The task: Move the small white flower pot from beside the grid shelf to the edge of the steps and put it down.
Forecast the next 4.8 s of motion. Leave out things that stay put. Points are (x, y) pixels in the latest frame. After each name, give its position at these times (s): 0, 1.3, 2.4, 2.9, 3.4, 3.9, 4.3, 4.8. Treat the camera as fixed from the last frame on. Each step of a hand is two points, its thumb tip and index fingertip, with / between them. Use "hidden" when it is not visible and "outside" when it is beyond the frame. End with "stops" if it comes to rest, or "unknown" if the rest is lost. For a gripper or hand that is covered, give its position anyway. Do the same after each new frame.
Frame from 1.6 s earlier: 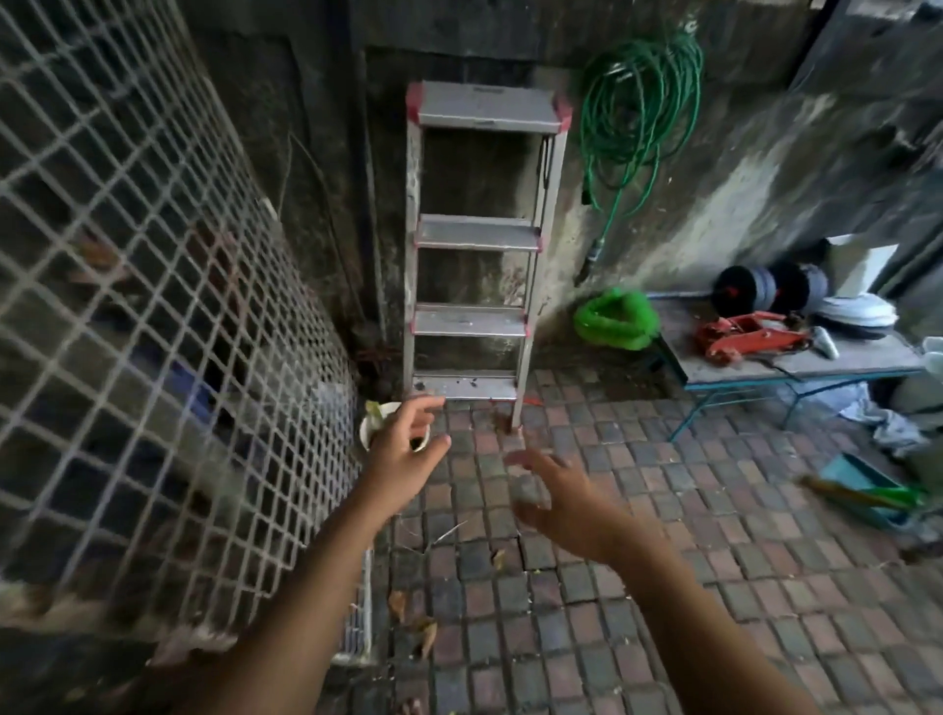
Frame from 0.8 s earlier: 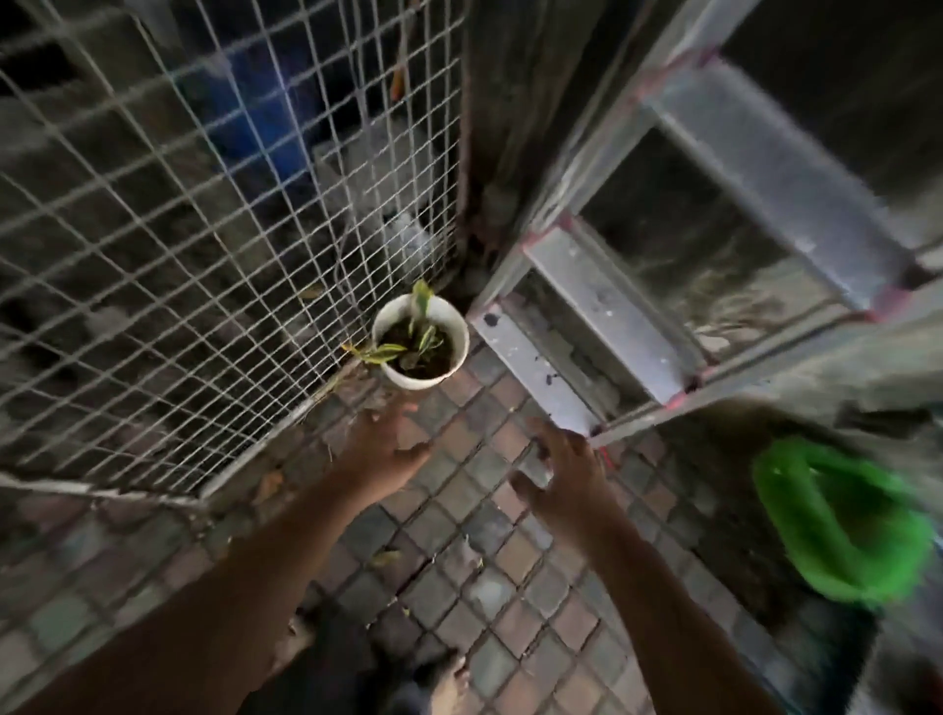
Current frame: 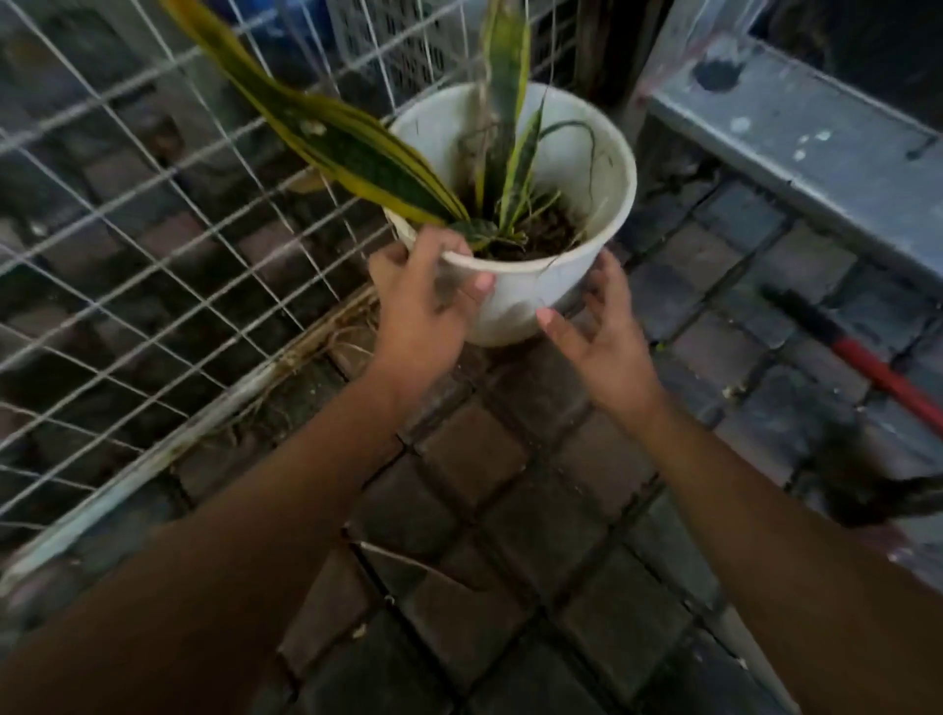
small white flower pot with snake plant: (508, 221) (477, 244) (508, 224) (504, 40) outside outside hidden hidden
left hand: (476, 282)/(461, 268) (453, 317)/(408, 293) (468, 237)/(435, 197) outside outside outside unknown
right hand: (533, 303)/(592, 247) (519, 313)/(558, 245) (614, 267)/(552, 251) (617, 121)/(593, 93) outside outside unknown

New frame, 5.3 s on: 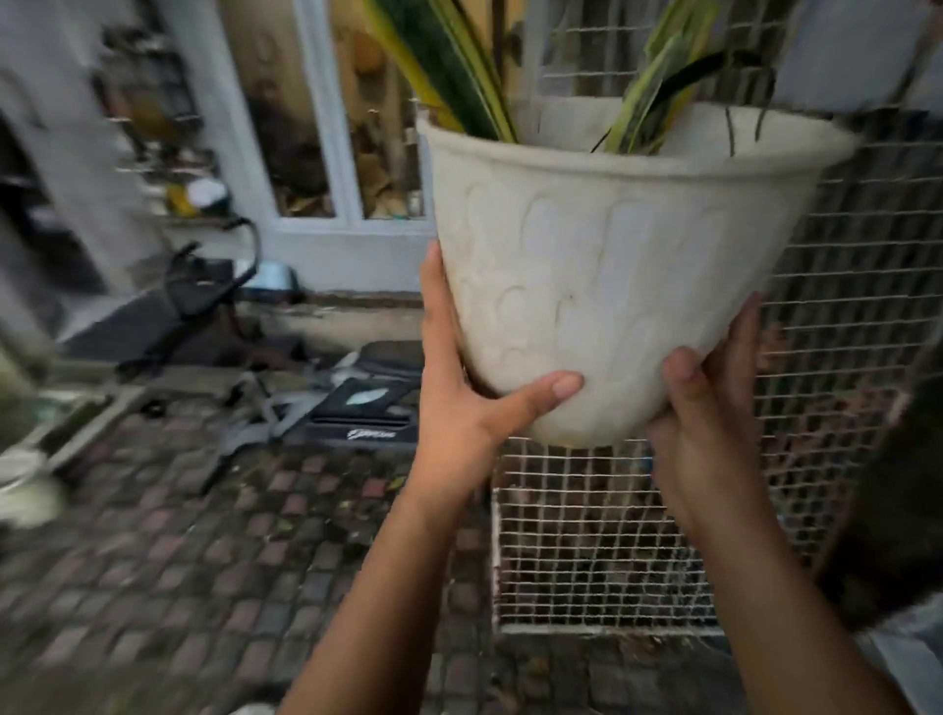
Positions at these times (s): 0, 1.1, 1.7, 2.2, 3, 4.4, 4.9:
small white flower pot with snake plant: (604, 268) outside outside outside (11, 332) (73, 442) (71, 439)
left hand: (573, 377)/(445, 246) outside outside outside (15, 343)/outside (87, 458)/(46, 455) (63, 461)/(43, 455)
right hand: (670, 348)/(731, 267) outside outside outside/(0, 226) (32, 333)/(48, 330) (96, 431)/(100, 431) (83, 432)/(93, 427)

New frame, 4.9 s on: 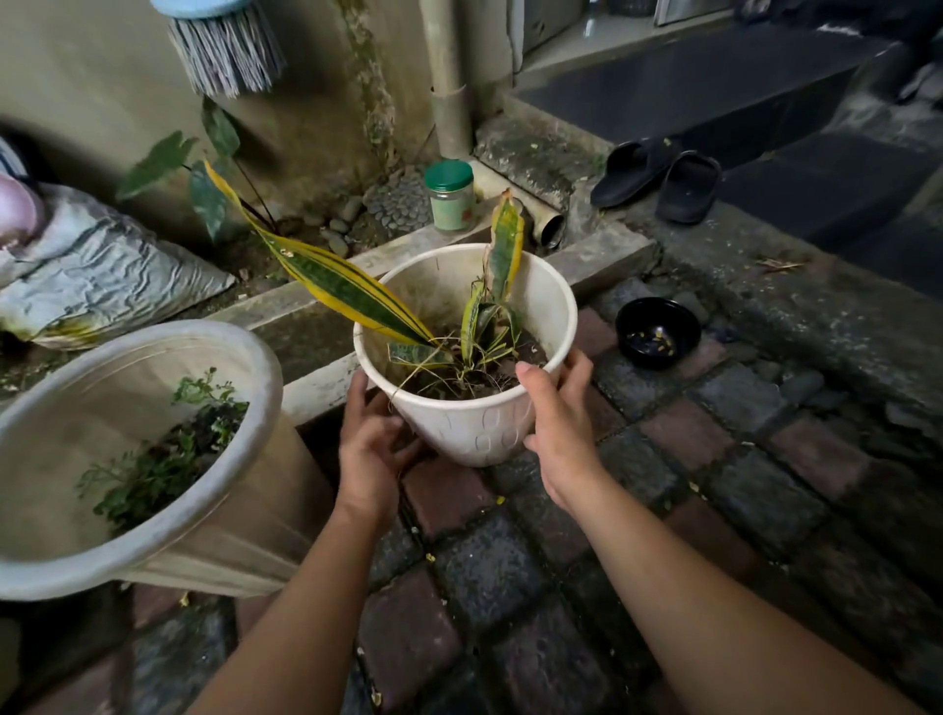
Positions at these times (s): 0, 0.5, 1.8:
left hand: (406, 430)/(381, 356) (425, 386)/(365, 337) (482, 392)/(431, 368)
right hand: (515, 362)/(547, 336) (531, 359)/(540, 316) (537, 366)/(543, 336)

